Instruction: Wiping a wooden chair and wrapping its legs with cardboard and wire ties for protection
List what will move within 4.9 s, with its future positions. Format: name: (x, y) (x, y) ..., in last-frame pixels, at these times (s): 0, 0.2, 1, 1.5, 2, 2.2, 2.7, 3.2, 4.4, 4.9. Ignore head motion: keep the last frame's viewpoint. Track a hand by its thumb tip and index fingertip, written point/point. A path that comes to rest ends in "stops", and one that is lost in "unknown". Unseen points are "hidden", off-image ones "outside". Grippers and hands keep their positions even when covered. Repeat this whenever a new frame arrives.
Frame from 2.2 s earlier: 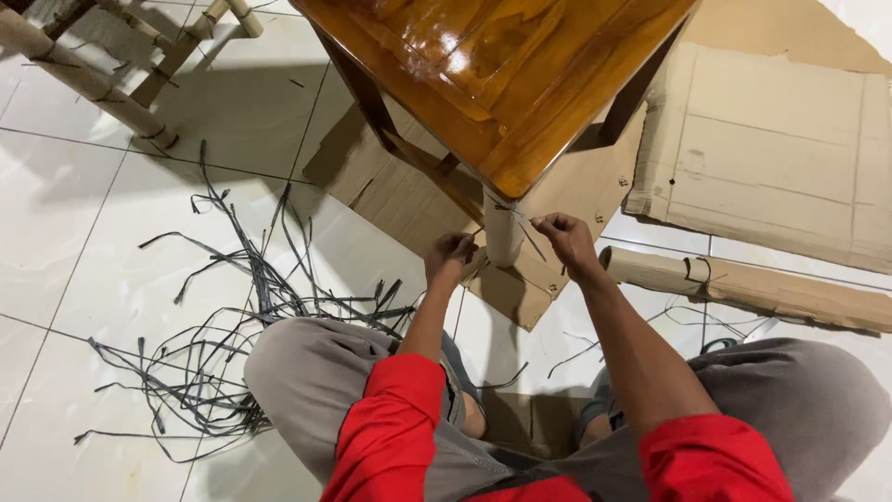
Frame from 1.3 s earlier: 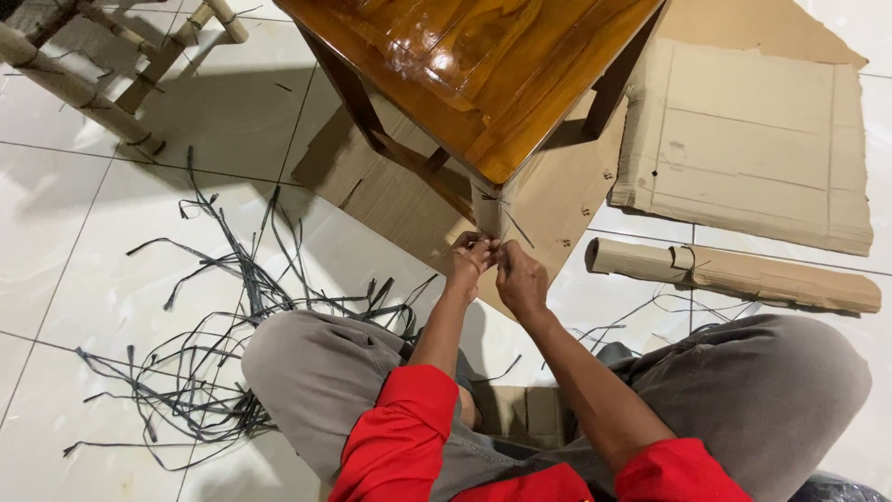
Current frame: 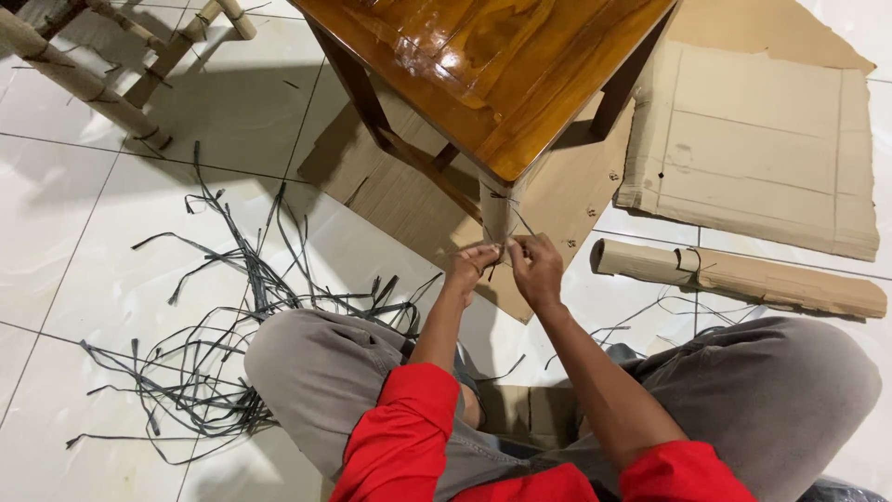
short black tie: (499, 252) (491, 247) (496, 249) (496, 252) (491, 250) (489, 248) (492, 245) (498, 247) (493, 241) (492, 230)
left hand: (495, 253)/(493, 250) (493, 256)/(491, 252) (492, 260)/(496, 252) (492, 258)/(496, 258) (484, 242)/(480, 255) (488, 241)/(479, 257) (486, 240)/(486, 246) (493, 242)/(486, 247) (484, 239)/(481, 243) (474, 218)/(458, 209)
right hand: (510, 242)/(511, 244) (494, 246)/(496, 246) (499, 250)/(503, 254) (501, 257)/(499, 251) (500, 255)/(494, 252) (496, 254)/(494, 253) (501, 253)/(500, 253) (501, 251)/(505, 246) (509, 247)/(509, 243) (514, 228)/(519, 227)

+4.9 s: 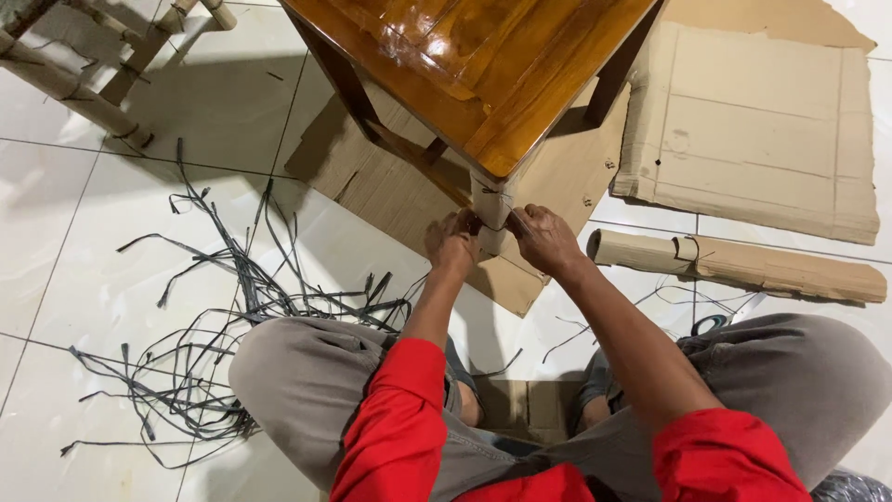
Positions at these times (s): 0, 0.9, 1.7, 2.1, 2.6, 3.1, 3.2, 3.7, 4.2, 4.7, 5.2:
left hand: (474, 215)/(457, 205) (487, 220)/(480, 247) (496, 239)/(496, 236) (492, 236)/(496, 236) (488, 220)/(488, 226) (498, 226)/(496, 238) (498, 228)/(495, 238) (499, 230)/(500, 235) stops
right hand: (516, 225)/(520, 224) (518, 229)/(517, 226) (506, 228)/(508, 224) (504, 236)/(501, 229) (507, 234)/(504, 227) (510, 237)/(506, 230) (509, 236)/(505, 230) (507, 233)/(517, 235) (507, 233)/(519, 235) (509, 234)/(511, 232) (510, 235)/(512, 229)

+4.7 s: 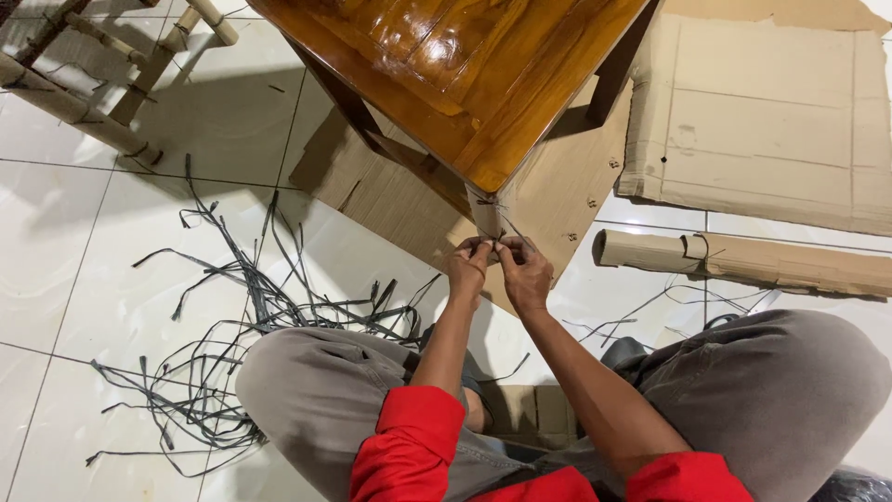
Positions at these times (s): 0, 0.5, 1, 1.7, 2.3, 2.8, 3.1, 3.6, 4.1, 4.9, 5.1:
left hand: (490, 241)/(492, 243) (490, 243)/(492, 245) (494, 237)/(495, 244) (497, 239)/(494, 246) (494, 244)/(495, 248) (491, 253)/(492, 247) (493, 264)/(498, 249) (482, 262)/(497, 245) (493, 246)/(493, 244) stops

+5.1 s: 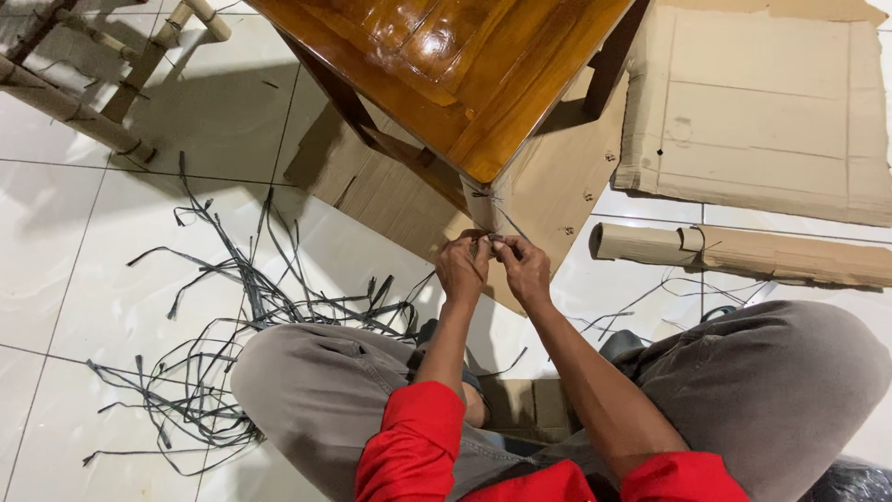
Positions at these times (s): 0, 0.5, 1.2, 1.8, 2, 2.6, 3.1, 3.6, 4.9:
left hand: (487, 238)/(481, 240) (489, 228)/(481, 243) (492, 238)/(492, 242) (490, 228)/(490, 242) (494, 229)/(488, 241) (484, 235)/(470, 234) (469, 284)/(467, 282) (469, 282)/(468, 281) (456, 298)/(458, 295)
right hand: (496, 245)/(495, 245) (509, 245)/(510, 239) (495, 255)/(495, 251) (489, 254)/(491, 259) (488, 255)/(489, 260) (493, 287)/(493, 286) (500, 320)/(500, 314) (496, 320)/(495, 315) (445, 329)/(451, 320)

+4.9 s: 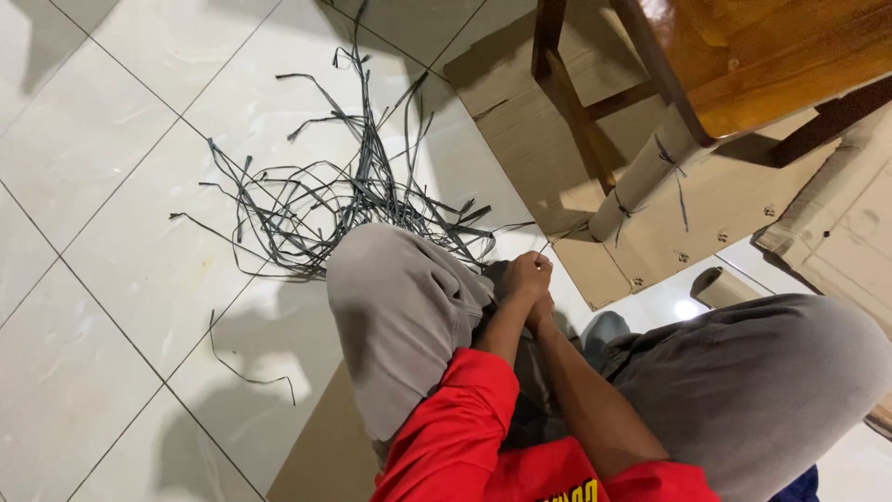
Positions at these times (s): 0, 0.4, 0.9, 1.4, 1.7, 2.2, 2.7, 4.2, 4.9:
long black tie: hidden hidden hidden (444, 278) (451, 262) (511, 233) (589, 264) (710, 339) (692, 241)
left hand: (546, 267)/(547, 265) (522, 271)/(524, 269) (450, 276)/(453, 273) (436, 253)/(425, 244) (447, 244)/(448, 235) (497, 220)/(489, 212) (562, 235)/(557, 225) (666, 339)/(680, 334) (599, 237)/(595, 230)
right hand: (508, 290)/(516, 285) (500, 290)/(507, 285) (473, 294)/(476, 286) (490, 299)/(493, 292) (486, 290)/(490, 284) (535, 252)/(531, 251) (645, 244)/(624, 240) (805, 336)/(801, 340) (730, 248)/(724, 249)

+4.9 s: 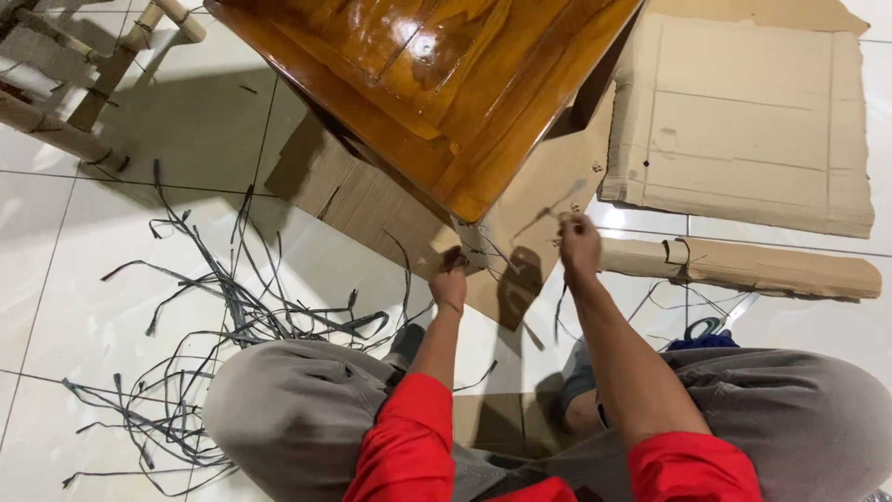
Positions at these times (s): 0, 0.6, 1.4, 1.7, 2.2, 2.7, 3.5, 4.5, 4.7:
long black tie: (537, 223) (476, 263) (492, 245) (485, 262) (484, 269) (484, 280) (484, 272) (475, 269) (472, 269)
left hand: (465, 257)/(461, 251) (464, 245)/(466, 243) (455, 269)/(453, 275) (464, 274)/(464, 272) (480, 289)/(479, 286) (482, 282)/(477, 281) (481, 287)/(481, 280) (472, 268)/(472, 281) (461, 262)/(465, 269)
right hand: (565, 217)/(562, 218) (498, 233)/(499, 235) (510, 259)/(511, 256) (498, 274)/(499, 270) (502, 281)/(498, 271) (485, 297)/(484, 295) (484, 276)/(489, 272) (478, 274)/(482, 275) (478, 275)/(483, 278)

